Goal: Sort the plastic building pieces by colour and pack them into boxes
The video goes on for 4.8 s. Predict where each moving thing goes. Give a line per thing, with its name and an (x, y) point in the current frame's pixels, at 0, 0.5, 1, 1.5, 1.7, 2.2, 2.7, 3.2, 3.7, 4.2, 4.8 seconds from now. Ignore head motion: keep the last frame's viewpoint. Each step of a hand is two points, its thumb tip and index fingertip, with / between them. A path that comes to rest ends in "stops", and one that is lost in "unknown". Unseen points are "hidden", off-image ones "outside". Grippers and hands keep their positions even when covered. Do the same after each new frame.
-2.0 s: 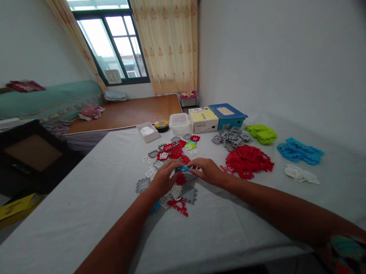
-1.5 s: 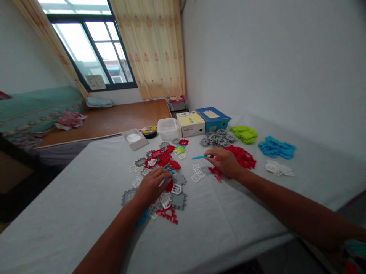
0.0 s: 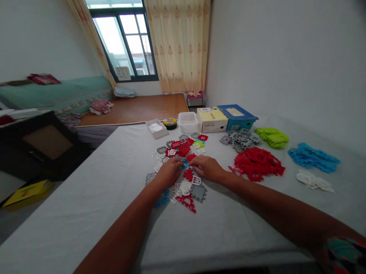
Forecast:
small blue plastic tile: (184, 163) (184, 167) (189, 173) (193, 165) (193, 166) (229, 152) (316, 149) hidden hidden hidden hidden
blue square frame tile: (162, 199) (162, 199) (162, 199) (160, 198) (161, 196) (175, 175) (180, 170) (194, 175) (209, 166) (316, 148) hidden
left hand: (181, 170)/(185, 168) (178, 172)/(182, 171) (186, 171)/(188, 171) (165, 194)/(170, 190) (164, 191)/(170, 190) (173, 171)/(176, 169) (181, 166)/(180, 164) (193, 173)/(192, 170) (195, 176)/(197, 171) (196, 176)/(199, 175) (184, 168)/(183, 171)
right hand: (194, 168)/(190, 167) (199, 169)/(193, 167) (193, 174)/(190, 172) (198, 165)/(195, 165) (199, 165)/(196, 165) (233, 155)/(230, 152) (320, 146)/(321, 146) (214, 168)/(209, 165) (211, 171)/(206, 163) (308, 145)/(311, 143) (193, 154)/(189, 147)

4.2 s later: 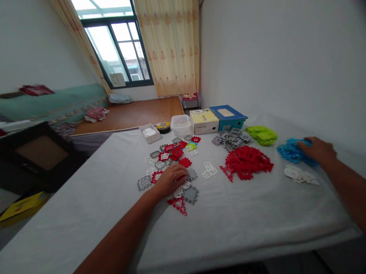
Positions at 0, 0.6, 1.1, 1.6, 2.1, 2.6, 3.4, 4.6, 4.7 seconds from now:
blue open frame tile: hidden hidden (174, 153) (174, 153) (196, 148) (296, 135) hidden hidden hidden
small blue plastic piece: hidden hidden hidden hidden hidden (194, 144) (194, 144) (255, 135) (262, 135)
left hand: (187, 178)/(191, 177) (176, 171)/(176, 174) (169, 167)/(171, 165) (168, 168)/(169, 168) stops
right hand: (296, 141)/(299, 140) (185, 157)/(182, 150) (178, 169)/(177, 171) (177, 158)/(178, 155) (202, 144)/(202, 146) (309, 132)/(306, 140) (206, 150)/(203, 147) (260, 136)/(260, 134) (267, 135)/(268, 133)

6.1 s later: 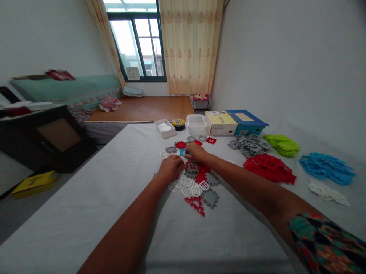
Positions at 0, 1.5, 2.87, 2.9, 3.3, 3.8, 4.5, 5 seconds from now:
red square tile: (205, 166) (205, 166) (205, 166) (205, 166) (200, 163) (263, 156) hidden hidden
grey square tile: (210, 198) (210, 198) (210, 198) (210, 198) (198, 186) (197, 184) (193, 175) (196, 177)
left hand: (183, 165)/(183, 166) (181, 164)/(183, 165) (205, 185)/(207, 180) (208, 192)/(211, 184) (198, 183)/(201, 180) (197, 178)/(199, 177) (191, 168)/(192, 167) (163, 152)/(163, 152)
right hand: (185, 156)/(187, 154) (220, 163)/(213, 157) (237, 153)/(234, 146) (232, 157)/(228, 150) (204, 171)/(201, 163) (257, 161)/(250, 151) (223, 171)/(218, 167) (221, 177)/(215, 171)

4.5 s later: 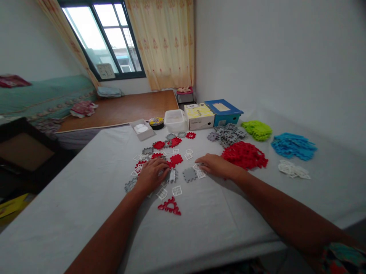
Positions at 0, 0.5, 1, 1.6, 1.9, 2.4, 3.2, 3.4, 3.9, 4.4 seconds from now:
white window lattice piece: hidden (196, 168) (197, 164) (285, 162) hidden hidden hidden hidden hidden hidden
white window lattice piece: hidden hidden hidden (202, 172) (202, 172) (200, 172) (262, 155) (284, 163) hidden hidden
left hand: (168, 169)/(170, 168) (136, 157)/(139, 157) (149, 162)/(151, 164) (152, 164)/(154, 164) stops
right hand: (201, 166)/(197, 163) (199, 173)/(193, 168) (197, 164)/(195, 163) (285, 156)/(284, 157) (264, 152)/(263, 151) (202, 177)/(201, 173) (265, 152)/(262, 150) (290, 159)/(288, 158) (216, 167)/(212, 163) (210, 174)/(207, 174)

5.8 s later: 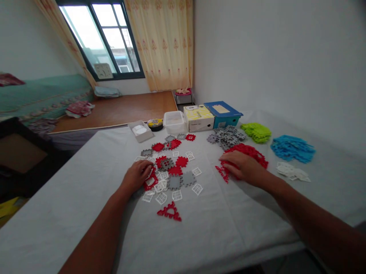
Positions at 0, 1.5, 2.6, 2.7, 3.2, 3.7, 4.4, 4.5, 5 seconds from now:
white window lattice piece: (197, 171) (250, 154) hidden hidden hidden hidden hidden hidden hidden
white window lattice piece: (197, 189) (197, 189) (198, 186) (199, 184) (203, 179) (264, 160) hidden hidden hidden
grey square tile: (174, 182) (174, 182) (174, 182) (174, 182) (174, 182) (174, 182) (174, 182) (174, 182) (184, 174)
right hand: (226, 165)/(219, 162) (250, 150)/(246, 149) (198, 195)/(196, 190) (201, 192)/(198, 190) (209, 180)/(199, 176) (266, 159)/(261, 155) (204, 177)/(198, 175) (190, 180)/(184, 176) (187, 181)/(183, 177)

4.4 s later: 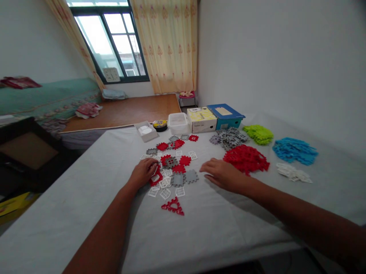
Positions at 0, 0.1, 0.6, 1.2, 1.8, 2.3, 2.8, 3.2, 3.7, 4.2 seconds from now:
grey square tile: (178, 179) (178, 179) (186, 173) (212, 141) hidden hidden hidden hidden hidden hidden
white window lattice piece: (193, 155) (193, 155) (193, 155) (193, 155) (193, 155) (197, 160) (256, 152) (281, 166) hidden hidden
right hand: (206, 174)/(201, 173) (193, 178)/(187, 174) (190, 178)/(185, 175) (216, 140)/(214, 138) (199, 159)/(194, 155) (199, 165)/(198, 166) (256, 151)/(253, 148) (280, 162)/(277, 161) (192, 188)/(185, 179) (189, 189)/(185, 188)

